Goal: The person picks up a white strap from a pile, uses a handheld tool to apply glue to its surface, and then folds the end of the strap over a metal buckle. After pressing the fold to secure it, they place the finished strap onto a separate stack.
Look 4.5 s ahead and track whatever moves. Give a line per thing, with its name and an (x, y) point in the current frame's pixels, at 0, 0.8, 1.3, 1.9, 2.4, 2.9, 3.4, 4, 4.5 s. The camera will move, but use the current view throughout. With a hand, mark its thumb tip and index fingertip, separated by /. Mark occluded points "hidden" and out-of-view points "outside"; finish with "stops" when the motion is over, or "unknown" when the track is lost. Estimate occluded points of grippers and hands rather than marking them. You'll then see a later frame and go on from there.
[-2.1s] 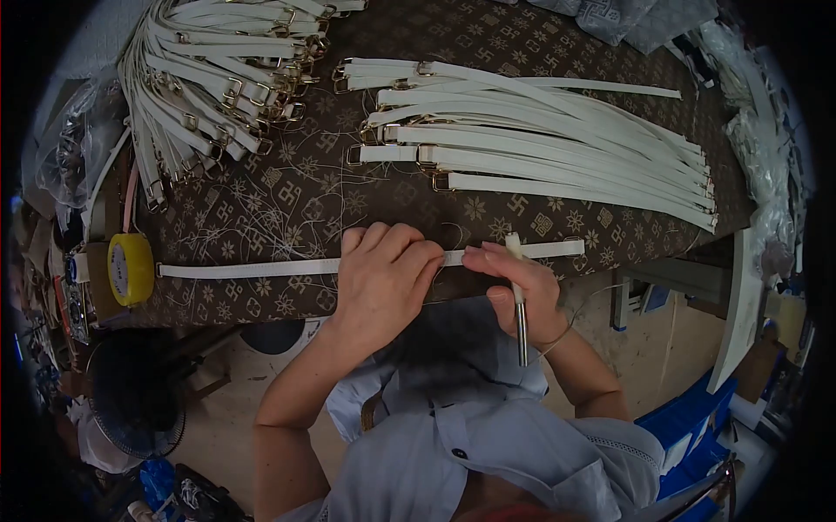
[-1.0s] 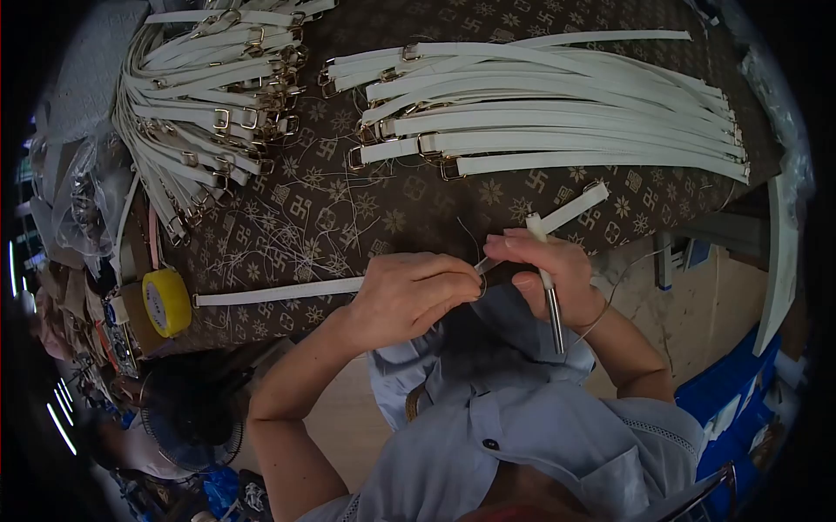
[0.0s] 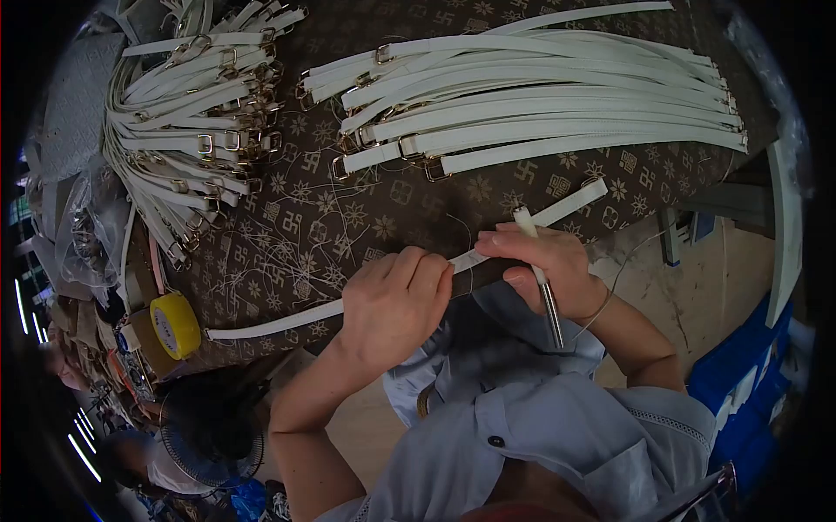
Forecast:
white strap with metal buckle: (461, 262) (470, 260) (465, 255) (442, 261) (459, 257) (458, 258) (453, 258) stops
metal pen-like tool with white tip: (541, 277) (541, 274) (539, 275) (539, 276) (542, 278) (582, 257) (543, 264) (536, 266) (534, 266)
left hand: (441, 274)/(438, 269) (456, 278)/(454, 270) (447, 278)/(448, 269) (380, 278)/(370, 275) (455, 274)/(451, 248) (439, 263)/(432, 259) (439, 264)/(432, 254) stops
right hand: (495, 274)/(492, 240) (494, 269)/(493, 237) (494, 273)/(492, 240) (493, 273)/(492, 242) (497, 269)/(497, 239) (548, 266)/(523, 213) (494, 271)/(499, 252) (486, 269)/(493, 254) (485, 271)/(491, 254)

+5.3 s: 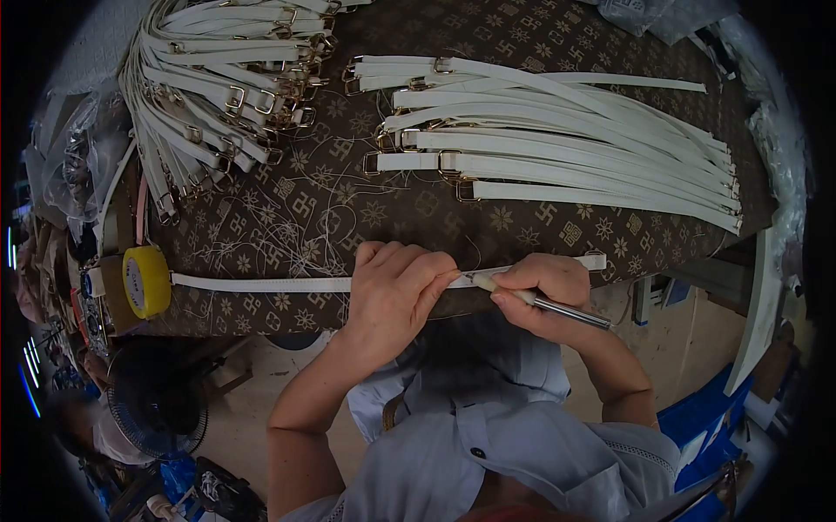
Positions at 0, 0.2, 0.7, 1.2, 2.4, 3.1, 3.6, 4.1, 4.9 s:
white strap with metal buckle: (462, 281) (462, 281) (455, 281) (453, 279) (450, 282) (443, 282) (443, 281) (443, 282) (458, 276)
metal pen-like tool with white tip: (540, 302) (539, 302) (549, 299) (549, 297) (544, 309) (524, 303) hidden hidden (554, 285)
left hand: (452, 275)/(446, 267) (451, 275)/(447, 266) (430, 298)/(419, 267) (428, 286)/(420, 280) (434, 274)/(425, 268) (436, 271)/(427, 265) (437, 272)/(426, 264) (437, 272)/(425, 265) (439, 290)/(438, 263)

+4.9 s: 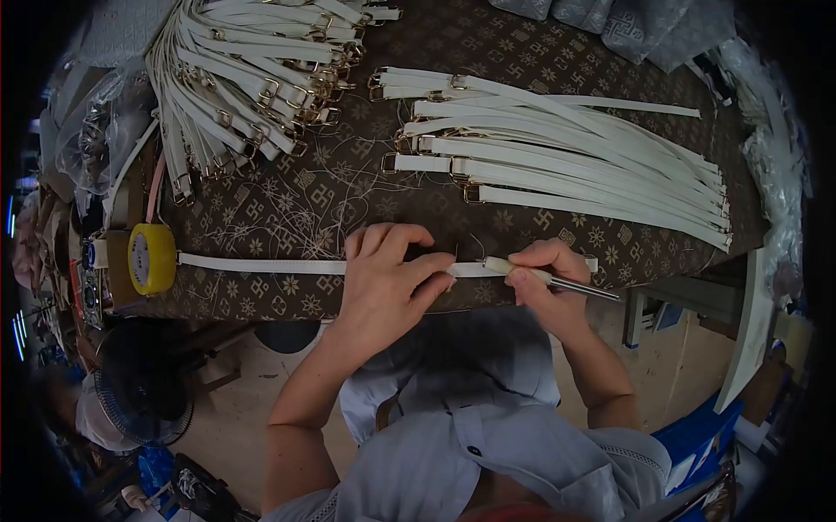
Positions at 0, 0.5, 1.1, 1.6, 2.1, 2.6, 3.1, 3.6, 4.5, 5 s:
white strap with metal buckle: (462, 269) (463, 270) (462, 270) (461, 270) (461, 270) (462, 255) (476, 267) (497, 263) (485, 262) (484, 262)
metal pen-like tool with white tip: (550, 279) (543, 290) (538, 290) (538, 291) (538, 291) (587, 283) (572, 273) (573, 272) (554, 288) (553, 287)
left hand: (444, 282)/(445, 257) (444, 282)/(446, 264) (443, 283)/(446, 265) (445, 283)/(447, 265) (444, 283)/(446, 265) (434, 270)/(438, 259) (461, 290)/(468, 261) (481, 269)/(480, 262) (472, 262)/(468, 258) (471, 263)/(467, 257)
right hand: (514, 272)/(517, 262) (499, 282)/(508, 272) (494, 281)/(504, 271) (493, 283)/(503, 272) (494, 282)/(501, 271) (547, 275)/(551, 260) (543, 259)/(540, 253) (548, 257)/(544, 251) (513, 280)/(516, 273) (512, 280)/(515, 273)

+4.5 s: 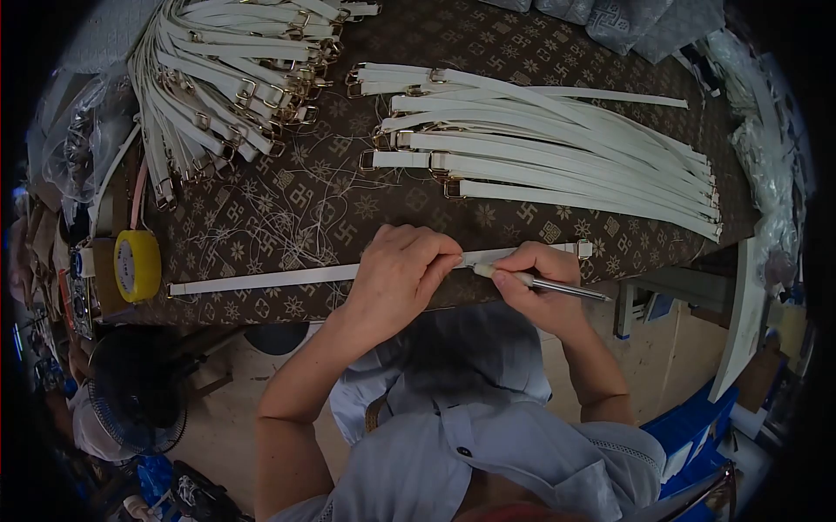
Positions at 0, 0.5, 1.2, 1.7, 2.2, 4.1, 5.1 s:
left hand: (454, 258)/(450, 255) (453, 259)/(448, 254) (447, 253)/(443, 247) (436, 274)/(440, 251) (442, 259)/(439, 254) (441, 258)/(434, 252) unknown

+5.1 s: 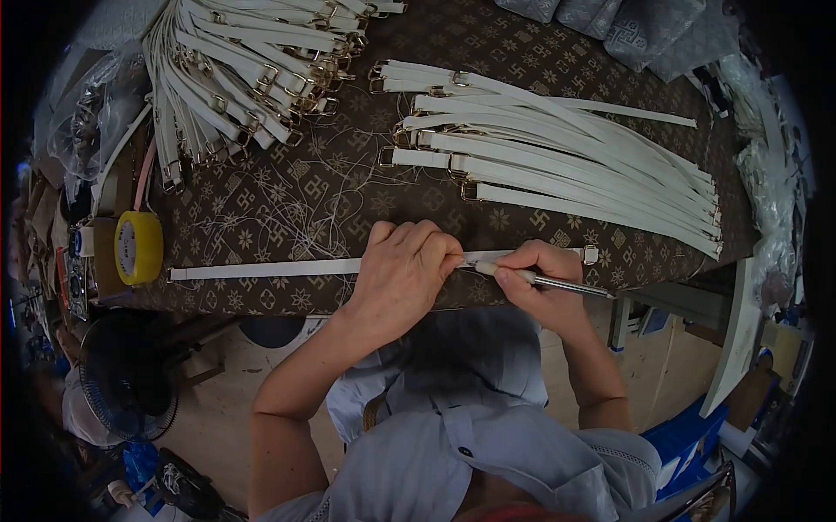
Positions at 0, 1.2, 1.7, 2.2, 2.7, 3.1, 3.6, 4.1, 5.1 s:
white strap with metal buckle: (469, 260) (466, 260) (479, 260) (467, 260) (474, 258) (467, 259) (458, 263) (481, 285) (500, 269)
metal pen-like tool with white tip: (542, 281) (560, 273) (558, 274) (557, 274) (546, 280) (554, 278) (551, 277) (570, 257) (589, 280)
right hand: (499, 274)/(502, 268) (522, 262)/(522, 257) (522, 261)/(523, 255) (518, 262)/(520, 257) (504, 272)/(509, 266) (515, 268)/(519, 263) (510, 270)/(515, 265) (540, 246)/(538, 241) (573, 266)/(563, 263)

